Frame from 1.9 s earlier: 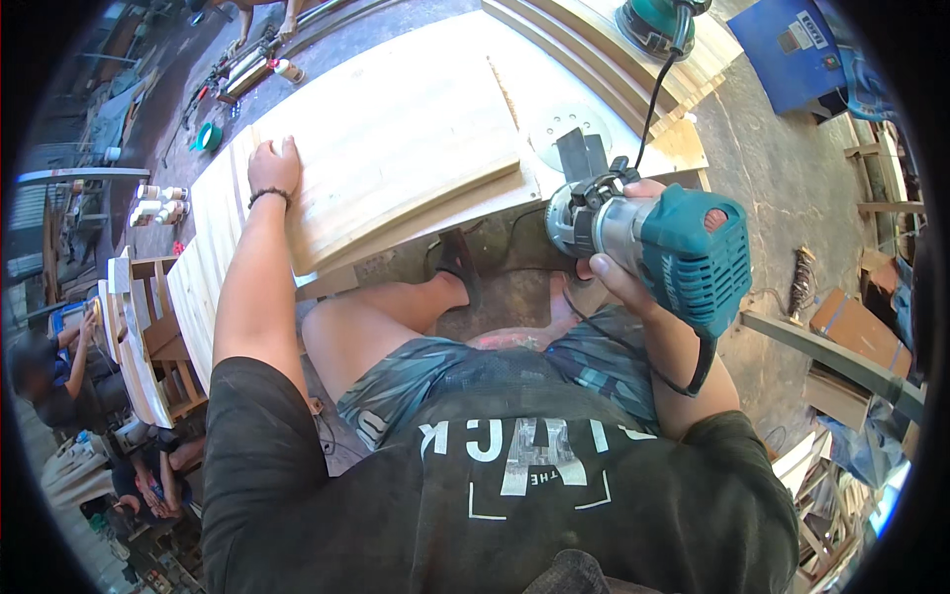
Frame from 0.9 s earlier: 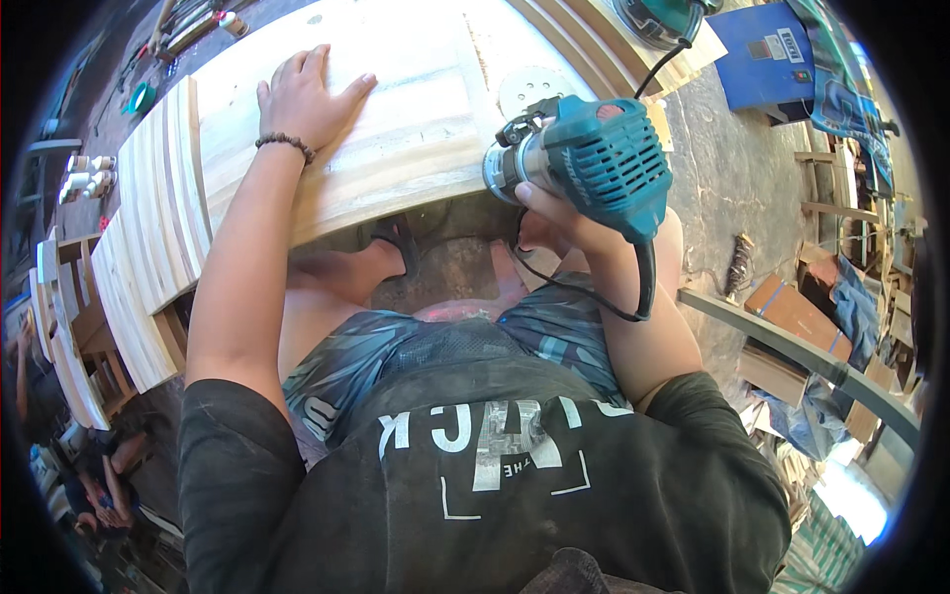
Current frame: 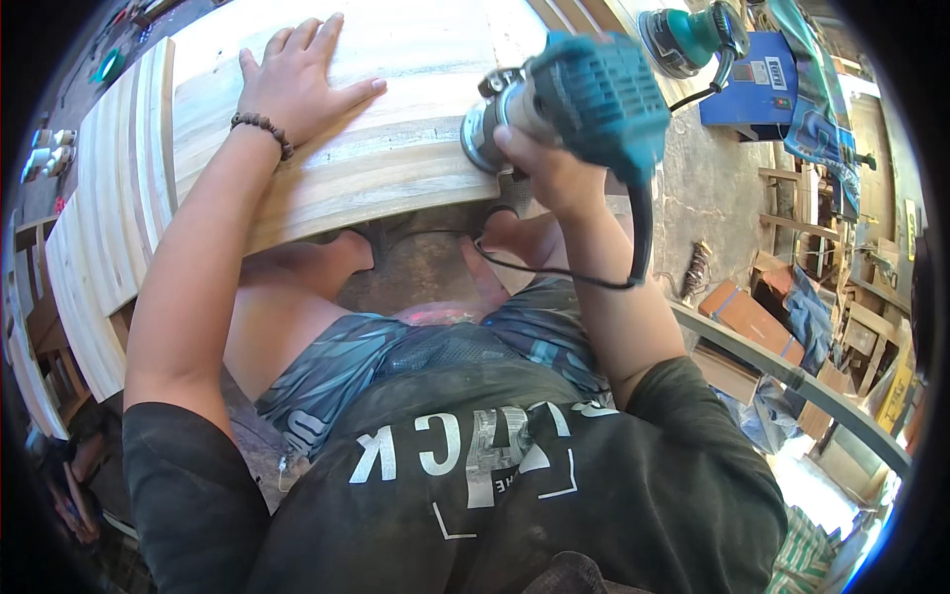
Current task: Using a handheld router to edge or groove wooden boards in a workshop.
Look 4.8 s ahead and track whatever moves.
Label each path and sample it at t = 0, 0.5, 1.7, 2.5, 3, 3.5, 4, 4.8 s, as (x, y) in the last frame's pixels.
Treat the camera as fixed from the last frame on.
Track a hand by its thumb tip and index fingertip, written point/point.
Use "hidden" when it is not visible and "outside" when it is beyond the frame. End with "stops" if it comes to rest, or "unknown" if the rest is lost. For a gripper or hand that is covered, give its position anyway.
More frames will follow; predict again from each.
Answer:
teal Makita trim router: (572, 107) (473, 9) outside (634, 156) (577, 157) outside (685, 207) (711, 240)
pale glued wooden panel: (341, 131) (350, 120) (348, 116) (351, 107) (342, 117) (336, 120) (346, 109) (401, 113)
left hand: (368, 84)/(332, 16) (365, 91)/(333, 20) (346, 72)/(306, 18) (341, 68)/(315, 22) (345, 64)/(313, 20) (348, 65)/(312, 21) (377, 40)/(341, 15) (461, 236)/(486, 206)
right hand: (494, 140)/(527, 81) outside outside (560, 167)/(591, 111) (502, 185)/(509, 135) outside (624, 189)/(644, 157) (670, 219)/(671, 194)

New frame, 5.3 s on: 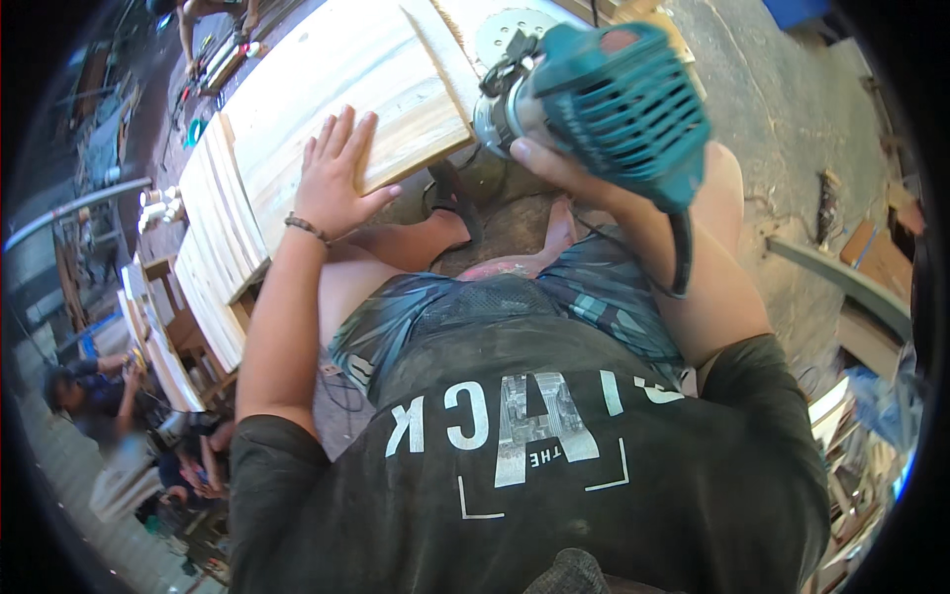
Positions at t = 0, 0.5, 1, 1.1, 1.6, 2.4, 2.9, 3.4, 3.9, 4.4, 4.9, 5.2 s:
teal Makita trim router: (597, 110) (524, 79) (451, 39) (461, 43) (515, 159) (508, 84) (451, 16) (374, 12) outside (724, 39) (739, 48) (717, 43)
pale glued wooden panel: (338, 107) (351, 130) (355, 135) (355, 136) (359, 128) (358, 142) (349, 145) (350, 137) (346, 118) (336, 98) (366, 113) (333, 104)
left hand: (390, 185)/(367, 115) (337, 223)/(295, 162) unknown
right hand: (513, 146)/(524, 82) (471, 125)/(468, 64) (410, 96)/(413, 71) (418, 102)/(422, 73) (476, 197)/(457, 130) (471, 140)/(470, 61) (432, 67)/(418, 30) outside outside (667, 30)/outside (669, 22)/outside (632, 20)/outside

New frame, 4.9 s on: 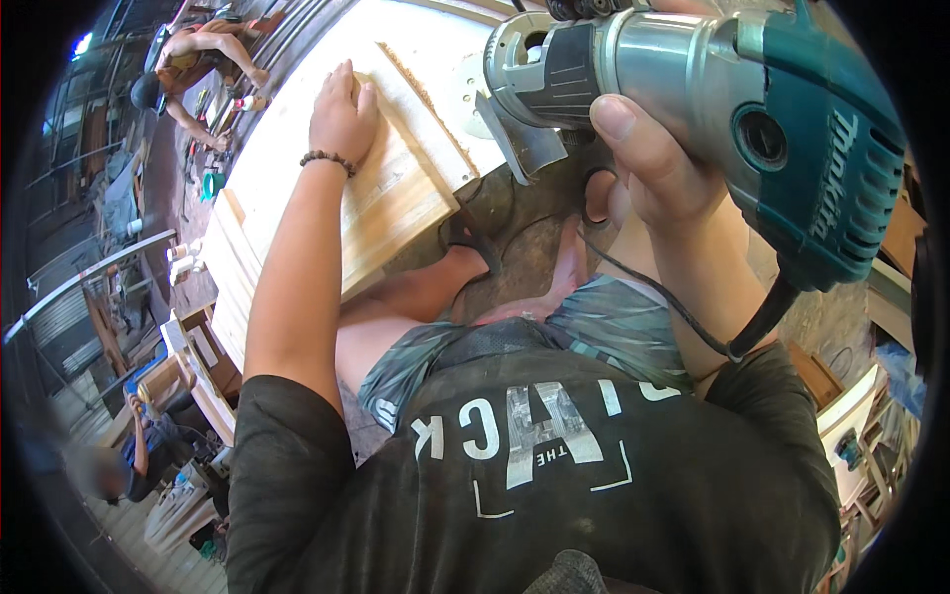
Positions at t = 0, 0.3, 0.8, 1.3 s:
teal Makita trim router: (705, 104) (673, 110) (501, 137) (455, 159)
pale glued wooden panel: (356, 186) (320, 192) (323, 196) (337, 202)
left hand: (373, 91)/(352, 65) (427, 160)/(392, 114) (380, 266)/(357, 223) (347, 296)/(296, 250)
right hand: (607, 102)/(624, 7) (559, 115)/(574, 20) (443, 204)/(437, 151) (427, 224)/(408, 170)

